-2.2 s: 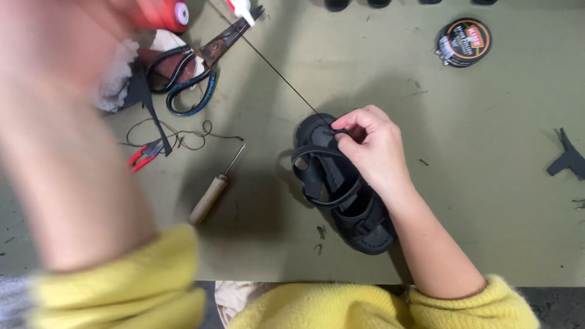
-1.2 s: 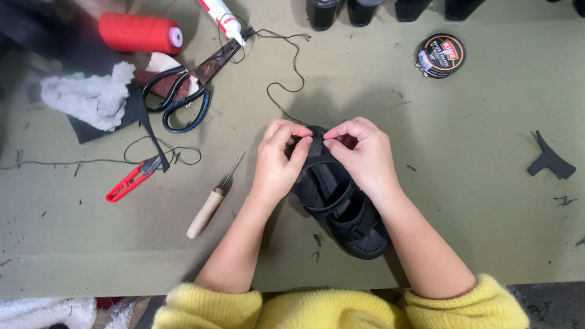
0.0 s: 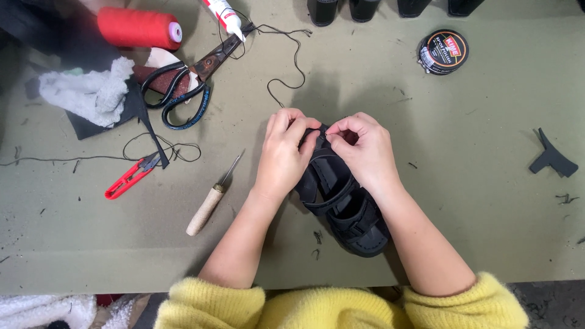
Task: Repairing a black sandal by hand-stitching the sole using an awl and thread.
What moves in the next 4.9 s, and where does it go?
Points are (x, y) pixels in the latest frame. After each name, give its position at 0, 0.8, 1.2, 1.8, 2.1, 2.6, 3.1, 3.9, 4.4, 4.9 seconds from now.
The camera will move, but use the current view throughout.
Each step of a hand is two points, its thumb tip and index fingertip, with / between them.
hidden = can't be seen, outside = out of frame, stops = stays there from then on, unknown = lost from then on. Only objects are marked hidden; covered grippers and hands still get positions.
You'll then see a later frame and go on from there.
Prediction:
black sandal: (340, 194) (346, 192) (339, 194) (342, 192) (342, 192) (340, 194) (347, 203) (356, 206) (357, 213) (367, 213)
black stitching thread: (296, 80) (302, 80) (297, 81) (299, 81) (299, 81) (298, 82) (304, 70) (294, 101) (261, 147) (206, 182)
left hand: (312, 132)/(316, 127) (309, 130)/(311, 128) (309, 131)/(311, 131) (322, 137)/(321, 137) (324, 138)/(322, 136) (322, 136)/(321, 132) (318, 134)/(321, 123) (252, 71)/(267, 65) (270, 107)/(265, 65) (356, 172)/(345, 108)
right hand: (334, 139)/(331, 135) (335, 139)/(333, 135) (334, 139)/(332, 136) (335, 138)/(333, 135) (335, 138)/(333, 135) (334, 138)/(332, 135) (340, 138)/(340, 135) (342, 137)/(341, 138) (353, 132)/(348, 128) (377, 129)/(357, 118)

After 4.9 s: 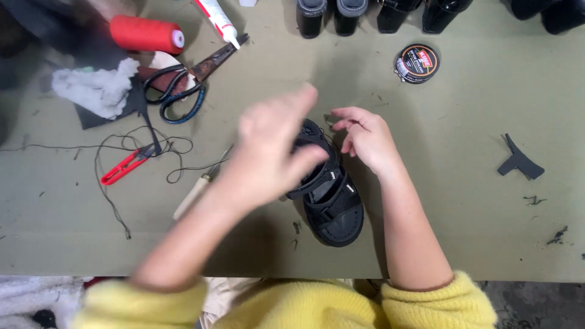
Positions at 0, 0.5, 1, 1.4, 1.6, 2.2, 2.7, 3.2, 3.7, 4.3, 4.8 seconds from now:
black sandal: (327, 187) (316, 175) (291, 157) (294, 163) (295, 165) (299, 177) (278, 174) (274, 157) (284, 160) (272, 158) (275, 161)
black stitching thread: (194, 168) (232, 157) (219, 142) (214, 142) (210, 136) (231, 146) (225, 153) (200, 162) (196, 162) (202, 153) (201, 157)
left hand: (319, 152)/(308, 94) (316, 183)/(307, 150) (294, 176)/(310, 153) (298, 167)/(313, 157) (295, 168)/(312, 159) (285, 179)/(311, 170) (287, 172)/(304, 160) (261, 140)/(259, 132) (273, 149)/(273, 156) (241, 134)/(243, 134) (253, 134)/(251, 136)
right hand: (351, 125)/(334, 115) (323, 138)/(321, 145) (332, 117)/(332, 131) (347, 98)/(345, 119) (359, 97)/(360, 122) (407, 86)/(404, 90) (301, 109)/(294, 116) (294, 85)/(291, 95) (308, 86)/(300, 95) (310, 92)/(297, 95) (295, 97)/(286, 105)

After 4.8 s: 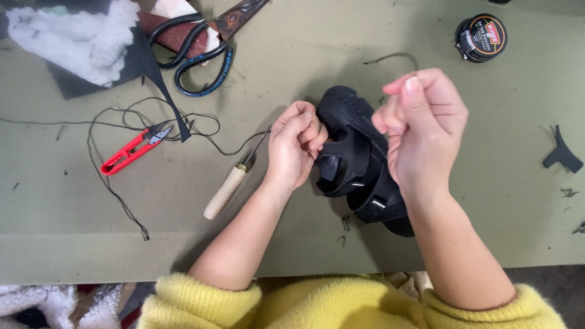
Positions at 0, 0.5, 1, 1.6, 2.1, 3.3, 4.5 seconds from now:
black sandal: (362, 160) (362, 162) (363, 162) (360, 163) (362, 163) (366, 167) (374, 142)
black stitching thread: (245, 144) (243, 144) (243, 144) (243, 142) (241, 143) (246, 134) (268, 115)
left hand: (310, 116)/(308, 119) (315, 114)/(315, 119) (334, 107)/(342, 83) (330, 107)/(337, 84) (327, 106)/(336, 83) (336, 130)/(326, 104) (325, 135)/(332, 114)
right hand: (408, 81)/(389, 90) (420, 92)/(401, 109) (436, 91)/(413, 107) (464, 107)/(437, 122) (479, 135)/(452, 141) (363, 156)/(375, 91) (381, 141)/(371, 92)

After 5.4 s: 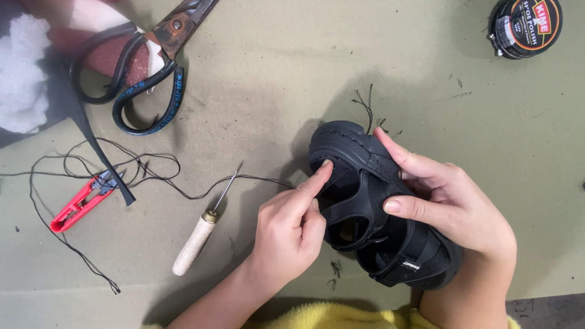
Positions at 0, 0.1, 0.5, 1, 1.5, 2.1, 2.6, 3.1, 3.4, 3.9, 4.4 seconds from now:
black sandal: (377, 208) (376, 209) (377, 211) (367, 227) (369, 233) (374, 238) (378, 238) (376, 241) (377, 246) (383, 254) (408, 222)
black stitching thread: (238, 176) (236, 177) (236, 178) (234, 183) (223, 195) (230, 203) (238, 201) (449, 302) (213, 229) (218, 222) (180, 256)
left hand: (303, 208)/(326, 167) (303, 208)/(326, 167) (303, 209)/(327, 168) (303, 202)/(326, 170) (302, 203)/(330, 171) (308, 200)/(335, 172) (311, 199)/(337, 167) (308, 206)/(336, 176) (308, 208)/(336, 179) (311, 205)/(337, 177) (319, 275)/(343, 213)
right hand: (389, 205)/(378, 138) (389, 204)/(379, 138) (390, 205)/(379, 138) (377, 240)/(390, 162) (388, 201)/(400, 184) (402, 236)/(401, 235) (423, 256)/(399, 235) outside/(497, 301) outside outside/(437, 267) (431, 269)/(450, 225)

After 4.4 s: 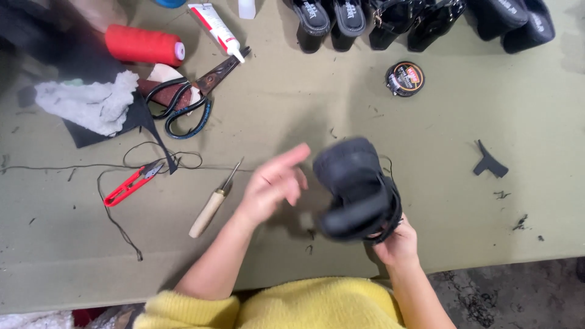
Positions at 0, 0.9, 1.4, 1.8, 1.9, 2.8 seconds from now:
black sandal: (356, 190) (377, 211) (371, 212) (373, 210) (373, 210) (359, 216)
black stitching thread: (215, 169) (258, 178) (260, 182) (258, 182) stops
left hand: (292, 181)/(303, 150) (331, 204)/(352, 199) (329, 199)/(348, 203) (325, 198)/(347, 201) (324, 197)/(345, 201) (329, 194)/(331, 209)
right hand: (376, 220)/(383, 188) (378, 188)/(381, 158) (382, 182)/(381, 152) stops

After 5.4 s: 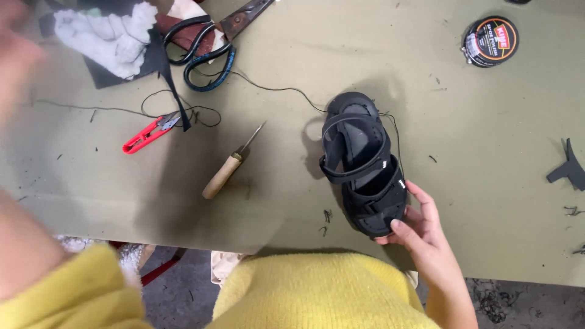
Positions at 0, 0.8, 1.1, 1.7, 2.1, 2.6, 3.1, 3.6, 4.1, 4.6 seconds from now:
black sandal: (364, 164) (382, 146) (357, 153) (359, 152) (354, 147) (362, 124) (352, 135) (349, 130) stops
wooden-handled awl: (229, 166) (229, 166) (229, 166) (229, 166) (225, 158) (243, 145) (242, 143) (246, 127) (309, 135) (318, 132)
red thread snips: (150, 134) (180, 138) (170, 133) (158, 135) stops
left hand: (59, 69)/(54, 51) (170, 144)/(168, 120) (175, 139)/(140, 110) (245, 182)/(221, 144) (224, 171)/(224, 150) (237, 157)/(241, 136) (237, 153)/(239, 134) (242, 140)/(245, 115) (305, 144)/(309, 116) (316, 140)/(318, 115)
right hand: (395, 223)/(406, 184) (402, 208)/(419, 178) (378, 213)/(393, 182) (427, 173)/(429, 155) (376, 173)/(372, 142) (361, 143)/(385, 83) (348, 139)/(343, 135) (334, 198)/(332, 144) (332, 188)/(331, 151) (334, 181)/(333, 151)

